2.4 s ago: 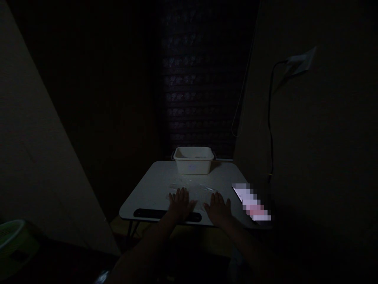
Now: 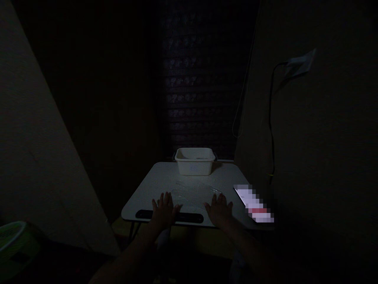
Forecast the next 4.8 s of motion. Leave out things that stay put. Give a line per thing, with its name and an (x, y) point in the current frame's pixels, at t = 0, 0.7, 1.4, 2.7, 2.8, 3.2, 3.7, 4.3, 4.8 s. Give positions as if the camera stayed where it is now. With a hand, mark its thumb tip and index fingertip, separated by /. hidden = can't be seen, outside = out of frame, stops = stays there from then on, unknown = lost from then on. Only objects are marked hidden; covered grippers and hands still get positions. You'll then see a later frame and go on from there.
left hand: (178, 207)/(175, 198) (180, 211)/(179, 201) (182, 209)/(186, 202) (185, 211)/(186, 203) (185, 210)/(185, 203) (191, 206)/(191, 198) (191, 208)/(191, 200) (186, 199)/(183, 191) (185, 200)/(181, 190)

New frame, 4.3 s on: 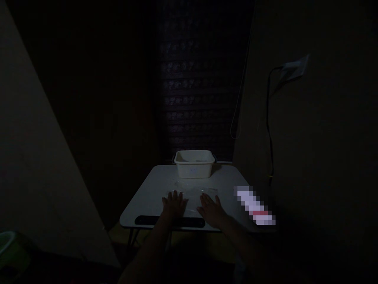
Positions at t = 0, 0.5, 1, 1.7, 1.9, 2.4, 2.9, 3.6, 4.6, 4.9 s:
right hand: (198, 208)/(199, 197) (209, 201)/(214, 192) (205, 209)/(205, 198) (194, 210)/(195, 199) (201, 209)/(202, 198) (203, 204)/(206, 193) (202, 210)/(203, 199) (194, 210)/(195, 198) (193, 209)/(194, 198) (204, 206)/(205, 196)

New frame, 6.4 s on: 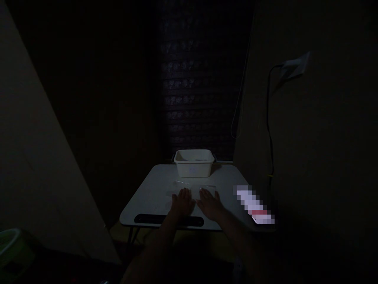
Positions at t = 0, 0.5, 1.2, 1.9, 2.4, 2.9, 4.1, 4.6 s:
right hand: (197, 201)/(199, 192) (209, 200)/(213, 192) (205, 199)/(209, 191) unknown

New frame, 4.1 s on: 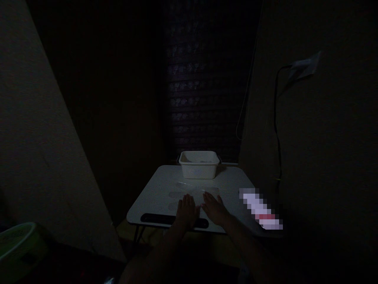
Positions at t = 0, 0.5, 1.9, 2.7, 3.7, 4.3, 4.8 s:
right hand: (202, 205)/(203, 195) (209, 206)/(211, 195) (215, 204)/(218, 195) (209, 208)/(211, 197) (210, 206)/(211, 196) (210, 204)/(211, 194) (205, 208)/(205, 198)

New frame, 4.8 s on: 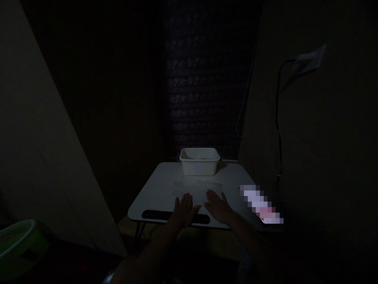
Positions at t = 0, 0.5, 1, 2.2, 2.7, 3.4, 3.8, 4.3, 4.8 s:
left hand: (195, 210)/(196, 202) (184, 204)/(182, 198) (192, 205)/(193, 197) unknown
right hand: (205, 204)/(205, 194) (211, 201)/(212, 191) (204, 204)/(204, 194) (210, 204)/(211, 194) (200, 199)/(202, 190) (209, 199)/(211, 190) (199, 203)/(200, 194) (210, 200)/(211, 191) (201, 203)/(202, 193)

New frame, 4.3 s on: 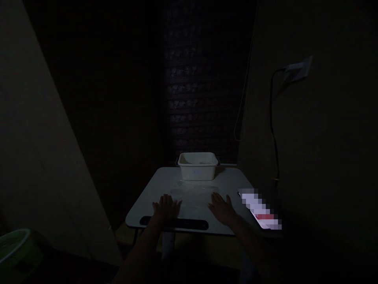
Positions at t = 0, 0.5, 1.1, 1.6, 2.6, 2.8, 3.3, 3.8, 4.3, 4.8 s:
left hand: (176, 208)/(176, 201) (186, 210)/(187, 203) (186, 209)/(184, 201) (185, 213)/(185, 204) (189, 211)/(190, 204) (184, 213)/(185, 205) unknown
right hand: (208, 205)/(210, 196) (199, 208)/(201, 198) (202, 205)/(204, 196) unknown

